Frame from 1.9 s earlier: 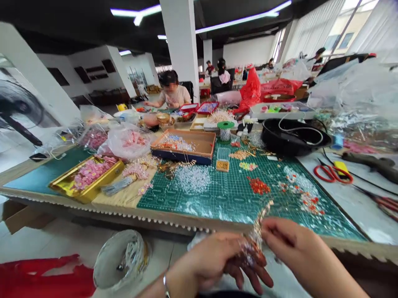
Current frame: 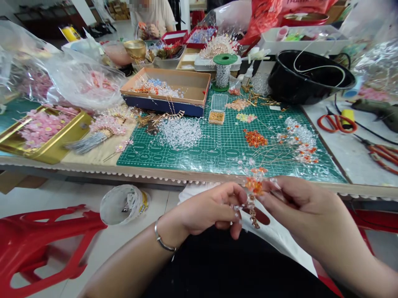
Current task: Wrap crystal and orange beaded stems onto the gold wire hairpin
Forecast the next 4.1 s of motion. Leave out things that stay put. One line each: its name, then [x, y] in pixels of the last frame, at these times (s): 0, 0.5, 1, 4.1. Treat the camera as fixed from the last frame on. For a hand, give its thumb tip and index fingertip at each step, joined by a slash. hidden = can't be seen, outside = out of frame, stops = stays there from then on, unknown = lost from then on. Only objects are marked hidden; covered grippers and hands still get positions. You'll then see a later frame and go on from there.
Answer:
gold hairpin with crystal and orange beads: [252, 199] [247, 213] [249, 205] [309, 68]
red-handled wire cutters: [382, 154] [382, 154] [382, 154] [391, 124]
left hand: [244, 224]/[244, 203] [239, 197]/[240, 179] [245, 224]/[238, 207] [328, 50]/[304, 72]
right hand: [258, 193]/[260, 206] [253, 215]/[259, 229] [260, 195]/[258, 202] [395, 99]/[367, 126]

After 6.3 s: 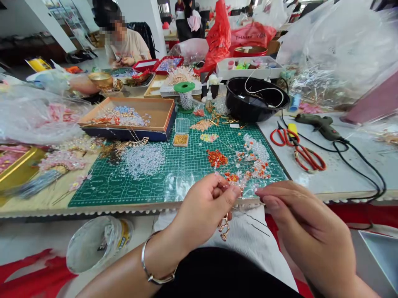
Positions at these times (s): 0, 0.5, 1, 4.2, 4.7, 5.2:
gold hairpin with crystal and orange beads: [231, 199] [214, 216] [211, 224] [213, 221] [209, 226] [208, 226]
left hand: [243, 185]/[230, 196] [221, 194]/[212, 208] [219, 222]/[212, 224] [210, 228]/[212, 220] [216, 239]/[209, 221] [210, 233]/[205, 213]
right hand: [265, 198]/[256, 197] [274, 220]/[269, 208] [250, 263]/[242, 258] [226, 241]/[228, 235] unknown

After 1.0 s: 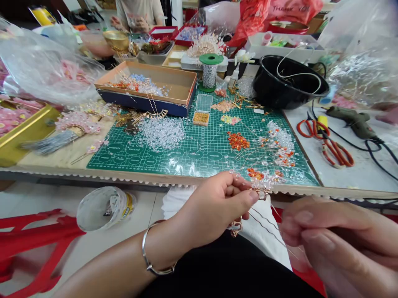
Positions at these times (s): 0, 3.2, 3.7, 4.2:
left hand: [263, 193]/[250, 196] [250, 199]/[251, 191] [257, 209]/[247, 192] [248, 203]/[241, 185]
right hand: [302, 232]/[296, 226] [262, 213]/[264, 209] unknown

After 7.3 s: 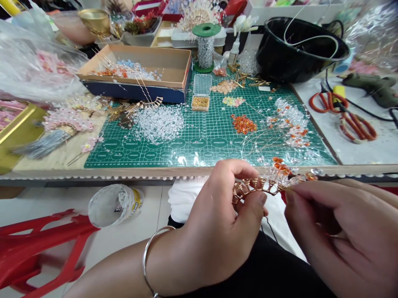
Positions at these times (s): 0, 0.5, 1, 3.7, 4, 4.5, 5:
gold hairpin with crystal and orange beads: [269, 185] [269, 185] [271, 187] [271, 179] [273, 181] [272, 179] [309, 234]
left hand: [264, 194]/[256, 180] [266, 193]/[253, 181] [268, 197]/[259, 184] [284, 186]/[260, 176] [284, 189]/[261, 178] [277, 186]/[262, 178] [288, 227]/[302, 229]

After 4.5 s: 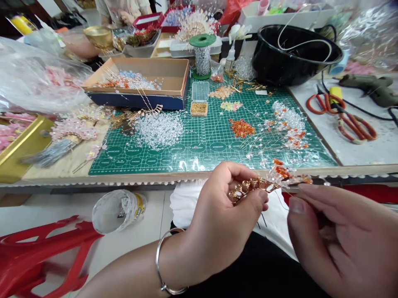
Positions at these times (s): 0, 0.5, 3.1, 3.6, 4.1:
gold hairpin with crystal and orange beads: [267, 183] [301, 237] [278, 75] outside outside
red-handled wire cutters: [353, 125] [353, 125] [349, 124] outside [353, 52]
left hand: [272, 190]/[257, 182] [282, 230]/[293, 233] [289, 76]/[278, 82] [337, 4]/outside outside

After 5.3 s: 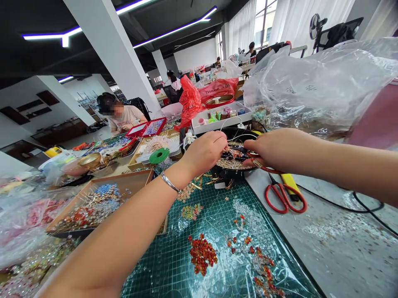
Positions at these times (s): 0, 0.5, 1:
gold hairpin with crystal and orange beads: [229, 157] [218, 150] outside
red-handled wire cutters: [258, 161] [305, 163] [366, 265]
left hand: [223, 147]/[227, 150] [205, 152]/[207, 155] outside
right hand: [241, 164]/[253, 155] [283, 168]/[294, 158] [340, 257]/[342, 251]

